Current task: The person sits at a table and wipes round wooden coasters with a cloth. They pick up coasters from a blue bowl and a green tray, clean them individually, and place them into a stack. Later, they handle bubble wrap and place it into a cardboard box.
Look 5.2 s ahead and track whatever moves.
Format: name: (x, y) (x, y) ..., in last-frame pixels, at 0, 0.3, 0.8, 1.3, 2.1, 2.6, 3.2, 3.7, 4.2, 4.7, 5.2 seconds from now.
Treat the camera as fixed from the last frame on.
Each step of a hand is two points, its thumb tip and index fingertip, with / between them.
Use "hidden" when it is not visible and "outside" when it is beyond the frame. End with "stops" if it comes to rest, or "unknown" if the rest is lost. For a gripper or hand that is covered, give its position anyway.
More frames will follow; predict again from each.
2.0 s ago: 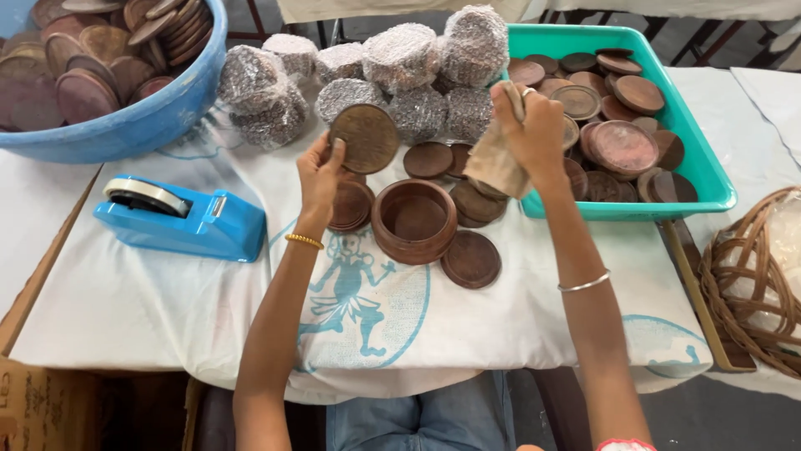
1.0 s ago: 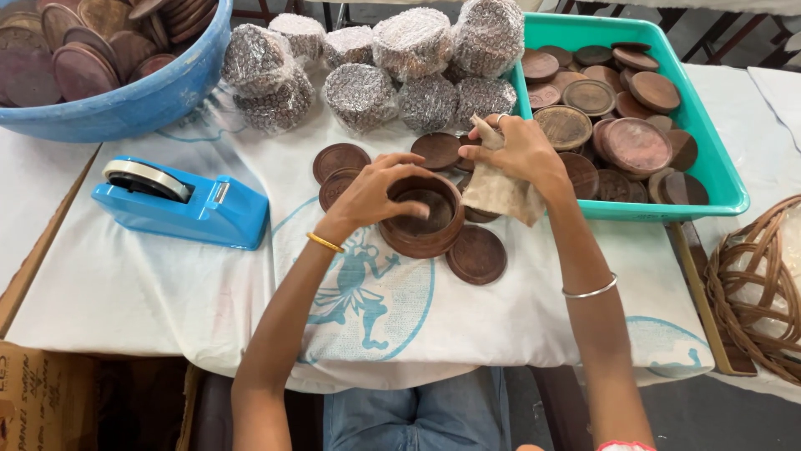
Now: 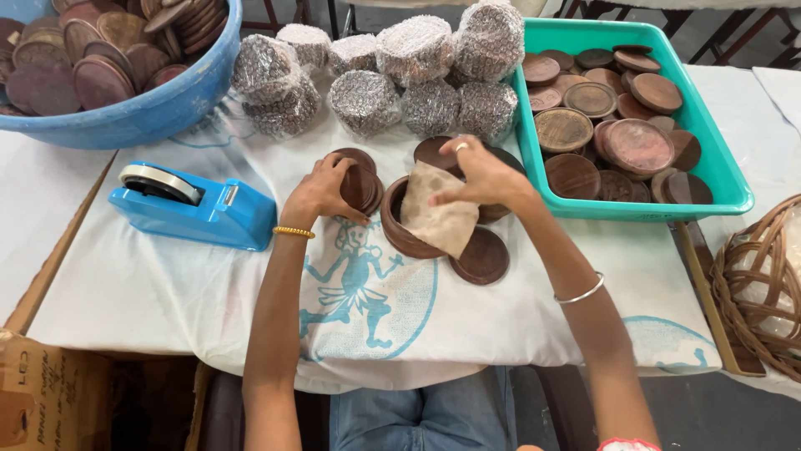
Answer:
beige wiping cloth: (438, 210) (440, 206) (432, 130) (398, 140) (425, 125) (422, 132) (475, 121) (443, 138) (446, 166) (462, 161) (477, 175)
golden-brown round wooden coaster: (354, 185) (346, 172) (339, 122) (388, 151) (409, 156) (405, 145) (480, 118) hidden hidden hidden (532, 174)
reddish-brown carved wooden coaster: (362, 197) (339, 197) (298, 199) stops
left hand: (363, 228)/(352, 161) (358, 202)/(339, 145) (365, 146)/(327, 90) (378, 150)/(436, 137) (385, 150)/(433, 141) (370, 143)/(416, 131) (479, 137)/(466, 127) (422, 127)/(449, 128) (453, 140)/(478, 129) (450, 151)/(472, 147) (464, 161)/(493, 178)
right hand: (432, 201)/(447, 146) (448, 207)/(436, 170) (453, 125)/(462, 110) (393, 168)/(376, 131) (429, 137)/(434, 98) (429, 142)/(439, 100) (478, 110)/(483, 104) (455, 122)/(442, 92) (448, 162)/(467, 110) (459, 150)/(468, 100) (482, 131)/(475, 149)

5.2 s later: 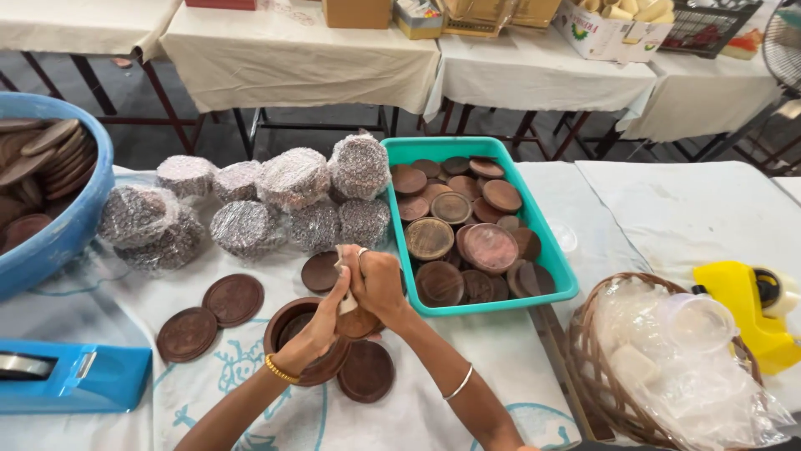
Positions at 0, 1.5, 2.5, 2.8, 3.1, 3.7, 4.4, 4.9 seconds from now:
beige wiping cloth: (347, 288) (300, 259) (300, 264) (287, 289) (321, 263) (295, 292) (278, 298) (295, 284)
golden-brown round wooden coaster: (358, 316) (283, 277) (297, 281) (290, 273) (302, 277) (282, 274) (286, 281) (289, 279)
left hand: (340, 271)/(374, 279) (250, 253)/(309, 237) (277, 258)/(326, 250) (268, 255)/(323, 243) (278, 256)/(327, 248) (251, 256)/(313, 242) (257, 259)/(328, 252) (270, 262)/(332, 250)
right hand: (346, 251)/(346, 264) (313, 273)/(298, 246) (312, 275)/(294, 252) (299, 299)/(295, 269) (323, 271)/(323, 244) (291, 300)/(298, 268) (284, 297)/(274, 284) (295, 293)/(288, 274)

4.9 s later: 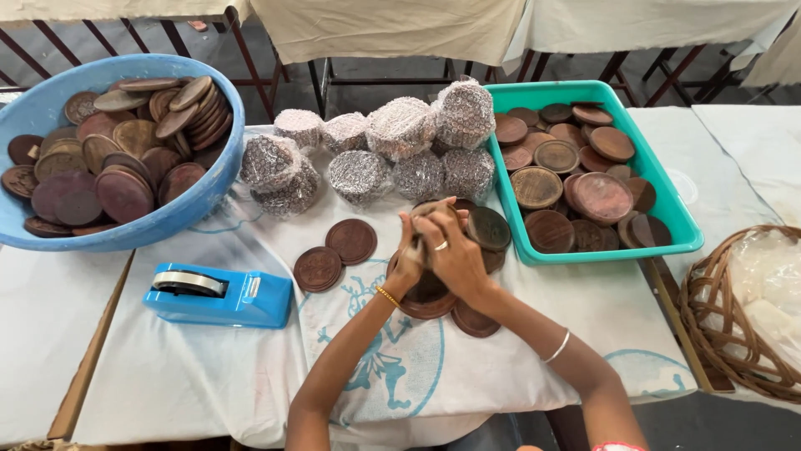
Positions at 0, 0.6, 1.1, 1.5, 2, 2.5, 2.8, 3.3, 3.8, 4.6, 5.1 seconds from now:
beige wiping cloth: (424, 232) (419, 221) (415, 233) (459, 209) (493, 199) (498, 200) (501, 197) (488, 209) (481, 247) (376, 218) (396, 215)
golden-brown round wooden coaster: (432, 224) (432, 226) (433, 228) (433, 229) (432, 278) (427, 271) stops
reddish-brown round wooden coaster: (350, 241) (350, 241) (350, 241) (350, 241) (350, 241) (350, 241) (350, 241) (350, 241) (346, 232) (395, 201) (429, 180)
left hand: (400, 213)/(451, 201) (436, 227)/(450, 206) (426, 227)/(447, 196) (443, 226)/(446, 206) (420, 333)/(438, 246) (405, 285)/(412, 258) (364, 255)/(366, 218) (359, 267)/(341, 223) (359, 254)/(343, 205) (362, 209)/(388, 188) (386, 167)/(426, 159)
right hand: (423, 241)/(419, 223) (431, 235)/(421, 216) (425, 244)/(409, 212) (472, 199)/(463, 180) (510, 180)/(503, 164) (513, 185)/(506, 168) (518, 180)/(510, 166) (508, 188)/(501, 172) (488, 228)/(475, 208) (388, 238)/(375, 209) (397, 216)/(389, 180)

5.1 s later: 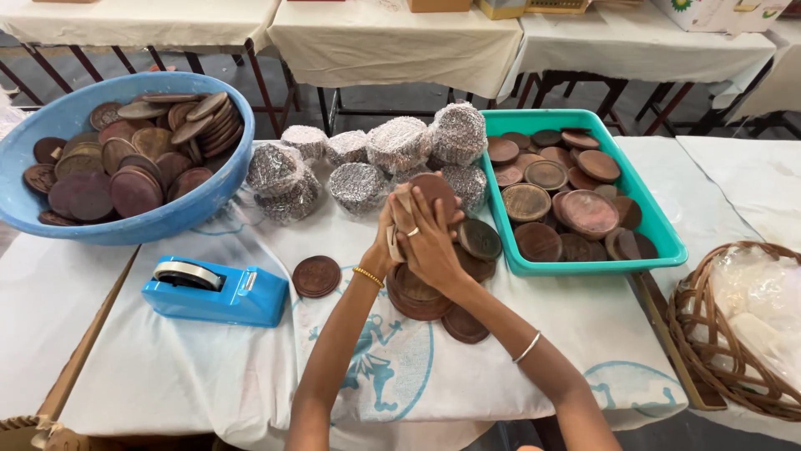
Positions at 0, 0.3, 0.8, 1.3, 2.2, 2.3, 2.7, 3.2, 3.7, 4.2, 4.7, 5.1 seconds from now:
beige wiping cloth: (397, 232) (429, 209) (422, 211) (421, 212) (442, 206) (446, 205) (419, 225) (397, 232) (402, 226) (420, 196) (391, 223) (413, 216)
reddish-brown round wooden coaster: (431, 200) (427, 210) (434, 205) (418, 205) (421, 214) (419, 216) (416, 211) (410, 203) (397, 204) (408, 221) (399, 203) (401, 203)
left hand: (389, 187)/(427, 181) (407, 192)/(440, 193) (404, 190)/(456, 187) (389, 191)/(428, 192) (410, 195)/(427, 198) (418, 198)/(420, 200) (403, 202)/(417, 194) (377, 185)/(418, 178) (381, 190)/(408, 177) (396, 193)/(430, 193) (373, 190)/(407, 178) (408, 196)/(450, 194)
right hand: (398, 234)/(392, 199) (439, 201)/(448, 167) (417, 219)/(424, 178) (428, 213)/(433, 182) (445, 203)/(448, 181) (456, 201)/(440, 185) (442, 227)/(422, 193) (400, 241)/(394, 204) (411, 239)/(410, 196) (424, 212)/(425, 178) (395, 242)/(394, 203) (414, 230)/(415, 193)

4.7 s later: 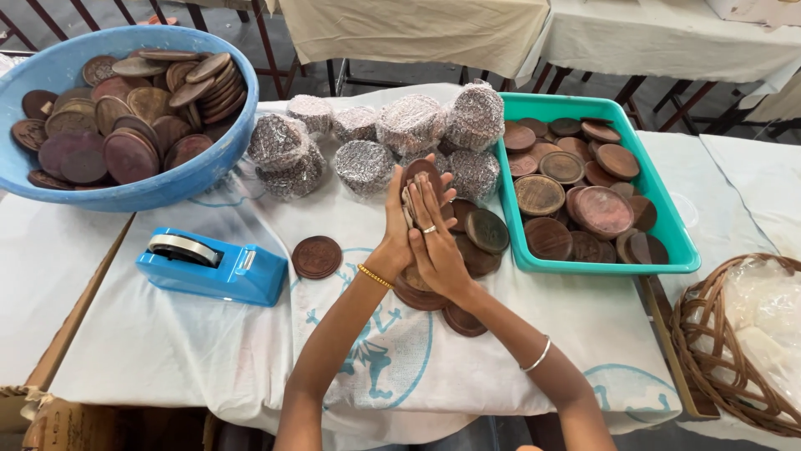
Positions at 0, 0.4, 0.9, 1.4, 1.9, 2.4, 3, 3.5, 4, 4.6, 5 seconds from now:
beige wiping cloth: (409, 207) (432, 201) (428, 202) (446, 200) (424, 208) (470, 177) (528, 166) (537, 164) (533, 166) (560, 162) (573, 167)
reddish-brown round wooden coaster: (422, 187) (424, 187) (427, 186) (438, 200) (447, 212) (456, 224) (432, 258) (432, 262) stops
reddish-brown carved wooden coaster: (317, 257) (317, 257) (317, 257) (317, 257) (317, 257) (317, 257) (317, 257) (317, 257) (317, 257) (324, 250) (354, 233)
left hand: (390, 170)/(426, 159) (428, 179)/(471, 180) (402, 174)/(432, 156) (438, 189)/(465, 176) (401, 180)/(455, 178) (455, 205)/(465, 199) (433, 250)/(434, 229) (434, 253)/(427, 224) (427, 257)/(424, 218) (331, 278)/(323, 235) (353, 247)/(346, 217)
right hand: (413, 227)/(414, 186) (432, 215)/(438, 177) (427, 225)/(440, 184) (450, 216)/(448, 176) (425, 232)/(427, 190) (479, 183)/(471, 168) (537, 171)/(530, 150) (548, 169)/(543, 148) (540, 171)/(534, 151) (569, 166)/(562, 147) (583, 171)/(578, 148)

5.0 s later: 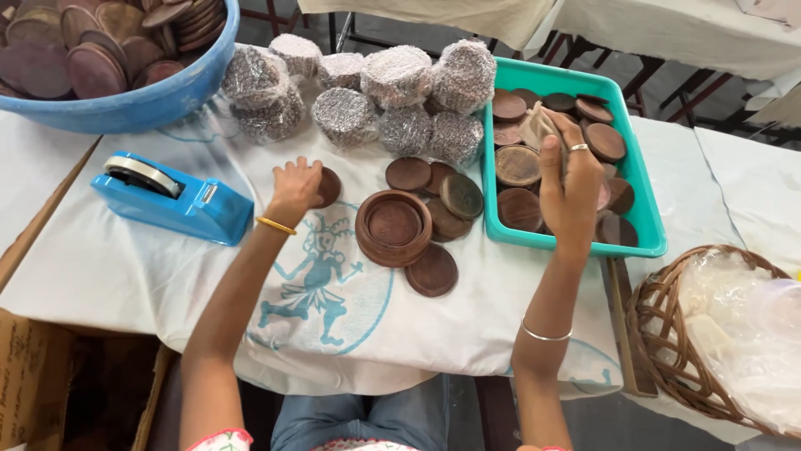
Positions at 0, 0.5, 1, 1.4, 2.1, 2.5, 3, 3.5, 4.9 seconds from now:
beige wiping cloth: (538, 129) (559, 132) (564, 125) (518, 126) (515, 126) (511, 127) (507, 128) (511, 127) (503, 129)
dark brown rimmed wooden coaster: (431, 269) (431, 269) (447, 273) (431, 169) (396, 227) (394, 228) (393, 228) (381, 234) (386, 232)
left hand: (320, 203)/(315, 170) (426, 300)/(466, 255) (422, 293)/(469, 263) (422, 163)/(459, 149) (385, 269)/(410, 202) (381, 254)/(414, 216) (372, 241)/(422, 218) (381, 248)/(396, 227) (373, 251)/(378, 222)
right hand: (547, 133)/(548, 110) (572, 135)/(570, 112) (577, 130)/(574, 109) (523, 133)/(521, 108) (519, 131)/(519, 110) (516, 131)/(514, 110) (510, 134)/(509, 111) (513, 132)/(512, 110) (504, 135)/(504, 114)

